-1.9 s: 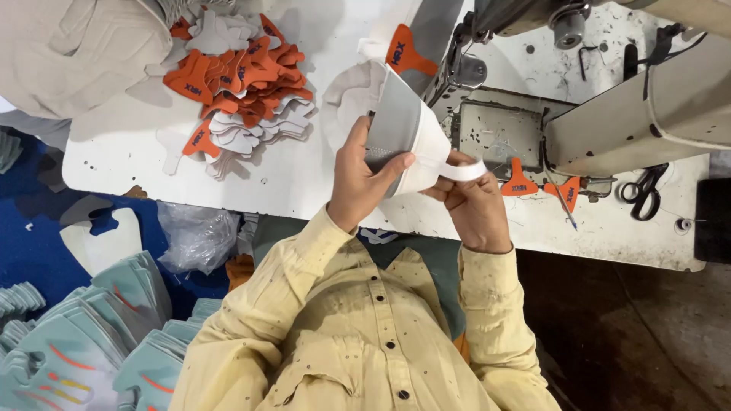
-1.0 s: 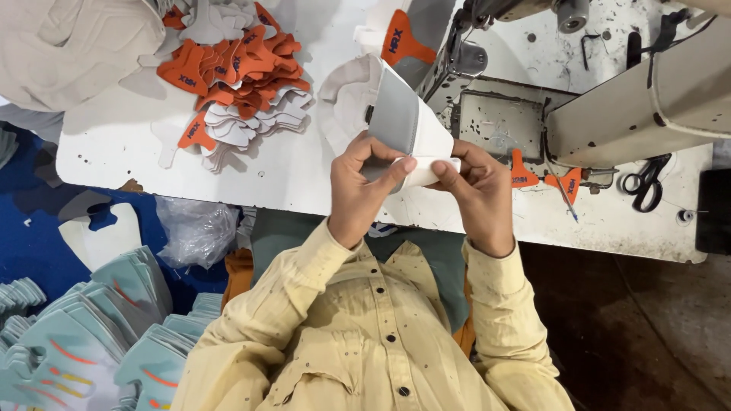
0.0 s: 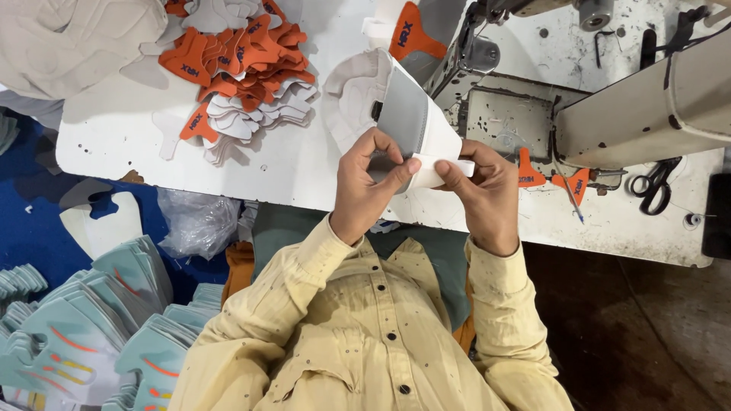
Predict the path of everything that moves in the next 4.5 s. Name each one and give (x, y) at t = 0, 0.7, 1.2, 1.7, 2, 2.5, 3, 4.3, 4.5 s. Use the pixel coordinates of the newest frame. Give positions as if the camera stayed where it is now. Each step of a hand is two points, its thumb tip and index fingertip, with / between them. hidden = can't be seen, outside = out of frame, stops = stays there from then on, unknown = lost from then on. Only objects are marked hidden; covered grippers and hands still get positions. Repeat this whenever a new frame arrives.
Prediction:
grey and white shoe upper: (394, 120) (384, 127) (394, 130) (398, 114) (398, 106) (393, 102) (390, 106) (468, 151) (468, 110)
orange HRX patch: (198, 124) (198, 124) (198, 125) (400, 167) (412, 150) (411, 148) (411, 154) (441, 155) (447, 106)
left hand: (417, 163)/(396, 164) (393, 165)/(377, 162) (202, 140)/(180, 133) (395, 161)/(402, 150) (405, 148)/(399, 136) (403, 147)/(397, 136) (406, 159)/(394, 137) (435, 162)/(428, 120) (446, 107)/(439, 51)
right hand: (440, 165)/(439, 150) (424, 169)/(431, 158) (441, 162)/(447, 153) (434, 151)/(440, 142) (435, 149)/(439, 139) (430, 153)/(435, 138) (422, 163)/(435, 153) (492, 186)/(462, 141) (510, 124)/(469, 82)

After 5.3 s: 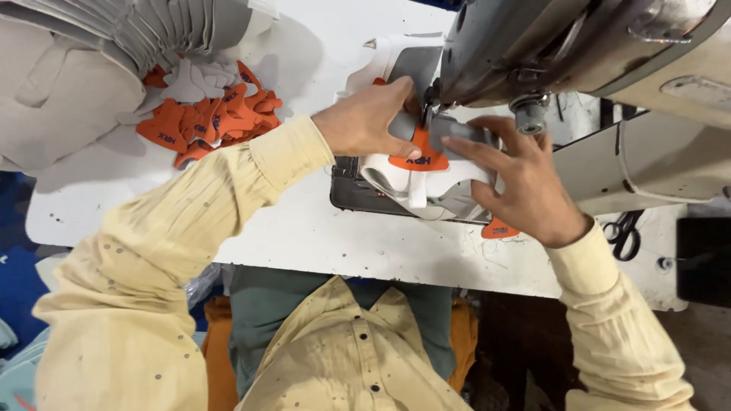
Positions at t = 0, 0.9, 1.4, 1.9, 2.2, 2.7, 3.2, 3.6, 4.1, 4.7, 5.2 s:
grey and white shoe upper: (440, 166) (433, 163) (422, 145) (410, 137) (409, 143) (410, 150) (407, 167) (413, 154) stops
grey and white shoe upper with orange patch: (402, 59) (402, 59) (402, 59) (402, 59) (402, 59) (402, 59) (402, 59) (402, 59) (402, 59) (310, 130) (296, 143)
orange HRX patch: (420, 154) (412, 137) (410, 126) (407, 110) (404, 116) (407, 123) (408, 143) (408, 144) (410, 125) stops
red thread snips: hidden (377, 177) (377, 177) (377, 177) hidden hidden hidden hidden hidden (378, 212) (364, 182)
left hand: (421, 156)/(401, 105) (411, 129)/(425, 85) (408, 117)/(448, 90) (403, 109)/(439, 72) (399, 116)/(406, 74) (400, 123)/(398, 74) (404, 156)/(378, 118) (411, 157)/(382, 138) (398, 165)/(368, 137) (339, 154)/(295, 123) (302, 154)/(274, 114)
right hand: (482, 182)/(446, 146) (462, 186)/(439, 152) (424, 192)/(424, 148) (446, 169)/(434, 136) (471, 164)/(443, 135) (472, 168)/(444, 141) (472, 124)/(468, 111) (449, 102)/(433, 86) (506, 134)/(508, 124) (386, 212)/(388, 205) (377, 178)/(365, 193)

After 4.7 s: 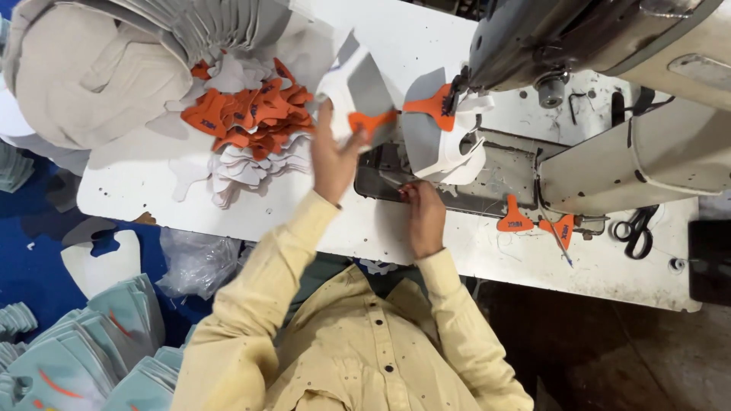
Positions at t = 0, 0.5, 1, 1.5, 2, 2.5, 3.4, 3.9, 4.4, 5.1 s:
grey and white shoe upper: (436, 131) (436, 131) (440, 129) (445, 122) (447, 122) (448, 125) (450, 127) (446, 118) (440, 120) (439, 116)
orange HRX patch: (437, 106) (437, 106) (442, 98) (441, 92) (438, 85) (439, 86) (438, 87) (441, 84) (438, 83) (435, 82)
red thread snips: (400, 187) (391, 153) (374, 145) stops
left hand: (368, 129)/(329, 98) (341, 117)/(315, 83) (426, 99)/(428, 118) (449, 97)/(450, 92) (446, 94)/(443, 82) (447, 93)/(444, 89) (446, 92)/(441, 90) (449, 99)/(443, 88) (446, 96)/(440, 85) (409, 91)/(412, 93)
right hand: (405, 190)/(408, 184) (401, 154)/(389, 167) (464, 168)/(476, 150) (460, 162)/(459, 139) (541, 124)/(574, 122) (511, 104)/(576, 95) (534, 89)/(571, 89) (457, 160)/(465, 134) (460, 153)/(466, 128) (463, 150)/(469, 136)

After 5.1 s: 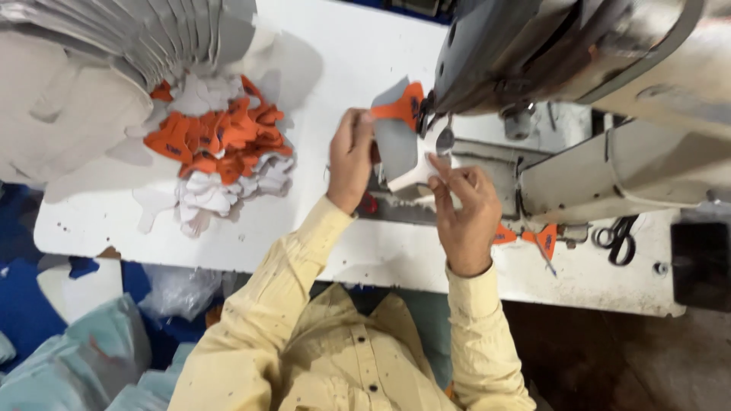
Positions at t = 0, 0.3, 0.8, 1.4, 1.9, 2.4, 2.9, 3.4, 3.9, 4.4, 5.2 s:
grey and white shoe upper: (409, 143) (413, 140) (415, 151) (414, 154) (425, 152) (428, 133) (449, 127) (420, 121) stops
grey and white shoe upper: hidden hidden hidden hidden hidden hidden hidden (67, 128) (43, 164) (368, 205) (381, 203)
orange HRX patch: (403, 107) (410, 105) (405, 142) (407, 150) (418, 150) (415, 125) (424, 111) (429, 103) stops
left hand: (377, 118)/(381, 119) (377, 108)/(393, 69) (389, 174)/(392, 142) (396, 193)/(401, 159) (425, 194)/(419, 155) (405, 165)/(409, 131) (402, 145)/(415, 121) (308, 126)/(275, 89) (11, 241)/outside (312, 190)/(281, 167) (409, 247)/(399, 202)
right hand: (433, 178)/(438, 165) (437, 176)/(438, 153) (462, 166)/(443, 143) (461, 151)/(442, 143) (472, 129)/(445, 121) (463, 131)/(450, 122) (591, 174)/(602, 161) (595, 276)/(621, 263) (435, 248)/(422, 239) (447, 255)/(450, 253) (441, 230)/(427, 228)

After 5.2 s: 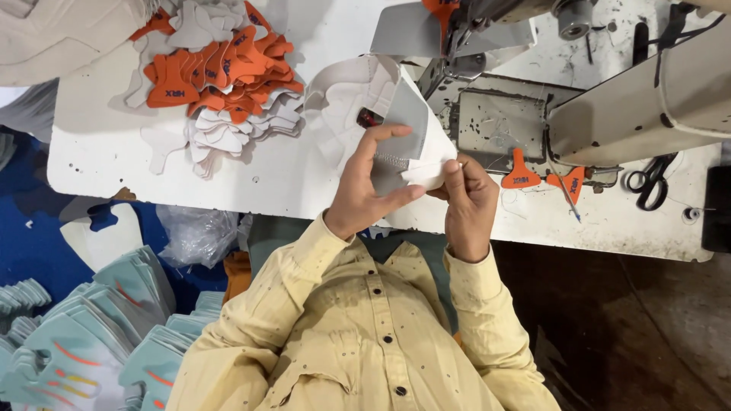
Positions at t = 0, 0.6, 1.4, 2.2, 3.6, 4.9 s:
grey and white shoe upper: (383, 123) (384, 130) (364, 133) (370, 139) (387, 135) (400, 114)
orange HRX patch: hidden hidden hidden hidden (326, 169) (418, 156)
left hand: (415, 180)/(405, 129) (413, 173)/(405, 137) (391, 165)/(380, 136) (233, 129)/(215, 107) (323, 175)/(307, 145) (415, 159)/(414, 144)
right hand: (451, 164)/(435, 163) (440, 170)/(426, 168) (423, 172)/(425, 167) (435, 164)/(435, 161) (441, 161)/(440, 161) (440, 162)/(438, 157)

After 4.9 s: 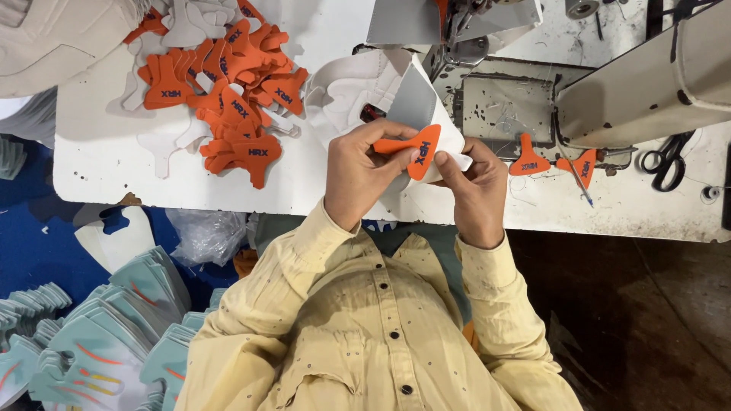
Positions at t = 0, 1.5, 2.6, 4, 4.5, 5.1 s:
grey and white shoe upper: (394, 105) (369, 115) (449, 99) (441, 69) (442, 48) (431, 42)
orange HRX patch: (418, 148) (402, 162) (431, 90) (419, 50) (418, 31) (424, 14)
left hand: (414, 151)/(413, 136) (399, 165)/(388, 158) (426, 92)/(415, 24) (415, 42)/outside (414, 27)/outside (404, 25)/outside
right hand: (441, 153)/(439, 148) (416, 169)/(425, 157) (495, 107)/(450, 72) (471, 114)/(452, 74) (439, 107)/(430, 48) (469, 77)/(445, 36)

